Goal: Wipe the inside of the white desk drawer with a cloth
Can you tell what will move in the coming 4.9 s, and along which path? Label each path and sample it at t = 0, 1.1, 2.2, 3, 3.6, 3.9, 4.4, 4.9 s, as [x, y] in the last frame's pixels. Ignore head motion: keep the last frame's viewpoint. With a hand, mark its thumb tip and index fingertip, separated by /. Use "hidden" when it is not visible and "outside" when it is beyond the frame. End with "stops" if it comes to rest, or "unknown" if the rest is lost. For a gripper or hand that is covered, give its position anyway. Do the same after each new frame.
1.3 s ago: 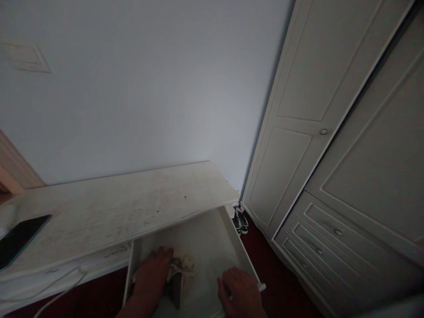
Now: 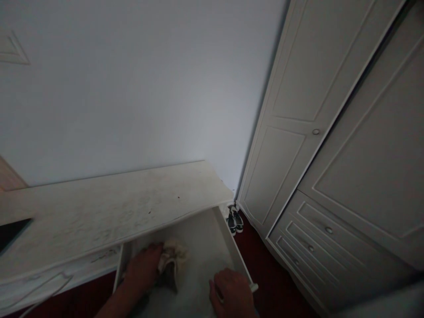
brown and cream patterned cloth: [167, 264] [190, 294] [199, 252] [183, 246] [202, 255] [193, 273] [178, 274] [148, 312]
left hand: [150, 269]/[164, 248] [174, 305]/[187, 277] [215, 259]/[218, 254] [175, 239]/[181, 232] [213, 255]/[217, 251] [200, 281]/[204, 263] [158, 278]/[178, 245] [123, 271]/[145, 245]
right hand: [215, 283]/[218, 292] [214, 280]/[217, 288] [213, 282]/[215, 288] [214, 281]/[218, 292] [212, 282]/[216, 287] [212, 280]/[215, 286] [182, 304]/[185, 267] [198, 248]/[202, 224]

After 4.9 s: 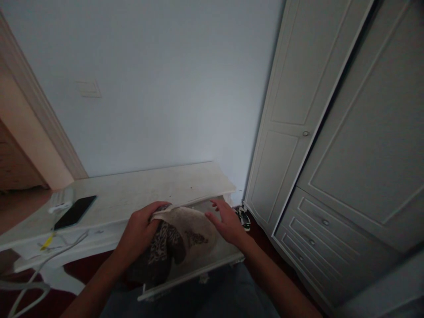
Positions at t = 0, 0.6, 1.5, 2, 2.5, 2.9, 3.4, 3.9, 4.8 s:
brown and cream patterned cloth: [174, 242] [179, 253] [141, 227] [132, 229] [170, 242] [185, 264] [183, 263] [184, 259] [212, 273]
left hand: [161, 214]/[171, 205] [168, 245]/[160, 245] [85, 199]/[91, 205] unknown
right hand: [205, 214]/[208, 201] [216, 224]/[209, 225] [209, 268]/[198, 237] [231, 218]/[224, 212] [245, 204]/[243, 196] [199, 221]/[192, 204] [206, 219]/[205, 204] [208, 225]/[203, 213] [242, 277]/[237, 269]

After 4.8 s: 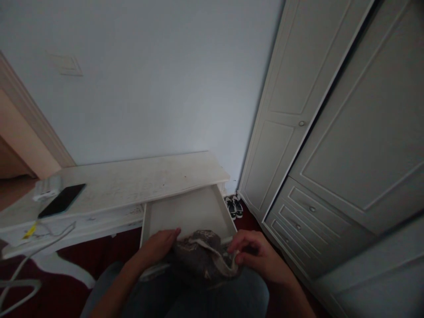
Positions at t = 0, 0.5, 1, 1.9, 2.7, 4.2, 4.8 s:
brown and cream patterned cloth: [204, 256] [213, 245] [216, 245] [220, 244] [220, 244] [227, 244] [211, 229]
left hand: [180, 233]/[181, 242] [194, 250]/[201, 237] [199, 237]/[200, 231] [204, 237]/[205, 228] [207, 227]/[205, 224] [221, 218]/[221, 214] [171, 198]/[175, 198]
right hand: [232, 260]/[228, 253] [248, 214]/[248, 218] [254, 217]/[253, 220] [255, 216]/[254, 220] [254, 217]/[253, 221] [254, 223]/[250, 223] [248, 214]/[244, 206]

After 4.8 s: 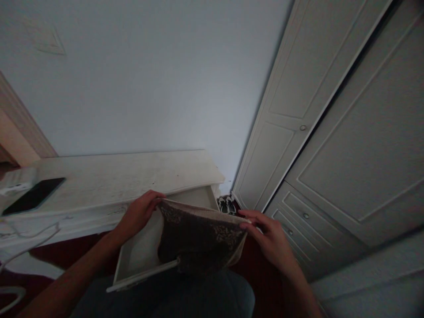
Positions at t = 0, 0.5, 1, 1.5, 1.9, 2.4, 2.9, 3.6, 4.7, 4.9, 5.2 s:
brown and cream patterned cloth: [201, 237] [161, 197] [171, 226] [179, 207] [171, 214] [177, 230] [203, 222] [262, 194] [231, 236] [206, 246] [187, 243]
white desk drawer: [166, 234] [166, 234] [166, 234] [166, 234] [166, 234] [166, 234] [166, 234] [174, 234] [180, 200] [169, 206] [169, 206]
left hand: [159, 199]/[164, 199] [113, 162]/[108, 155] [120, 218]/[124, 215] [129, 190]/[134, 187] [130, 191]/[132, 186] [172, 189]/[164, 184] [184, 226]/[192, 231] [167, 270]/[175, 264] [175, 198]/[179, 189] [193, 217]/[192, 192] [178, 208]/[181, 205]
right hand: [242, 223]/[238, 213] [211, 161]/[210, 159] [216, 199]/[216, 202] [222, 179]/[222, 182] [217, 188]/[217, 189] [168, 204]/[174, 203] [201, 193]/[203, 192] [274, 158]/[274, 161] [227, 196]/[221, 196] [203, 210]/[198, 207] [184, 216]/[184, 206]

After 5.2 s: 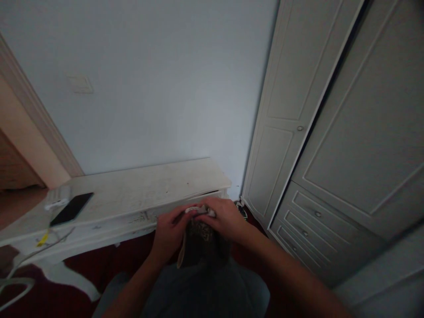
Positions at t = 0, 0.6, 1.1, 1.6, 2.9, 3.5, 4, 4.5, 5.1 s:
brown and cream patterned cloth: [202, 238] [179, 204] [186, 214] [190, 200] [177, 228] [175, 206] [186, 219] [203, 188] [217, 165]
left hand: [192, 209]/[193, 207] [160, 173]/[158, 182] [177, 175]/[175, 177] [185, 188]/[191, 171] [170, 205]/[159, 190] [161, 207]/[161, 192] [163, 198]/[165, 196] [175, 217]/[174, 217] [192, 204]/[192, 208]
right hand: [197, 216]/[197, 207] [193, 170]/[196, 168] [175, 172]/[177, 168] [185, 173]/[186, 163] [180, 199]/[192, 175] [186, 203]/[183, 182] [192, 194]/[191, 188] unknown

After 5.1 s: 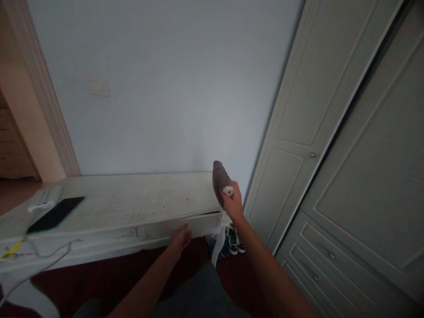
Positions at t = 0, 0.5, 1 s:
brown and cream patterned cloth: [222, 184] [203, 193] [204, 194]
left hand: [189, 225]/[188, 229] [186, 226]/[182, 239] [151, 201]/[151, 207]
right hand: [220, 192]/[222, 181] [203, 196]/[205, 193] [213, 188]/[216, 187]

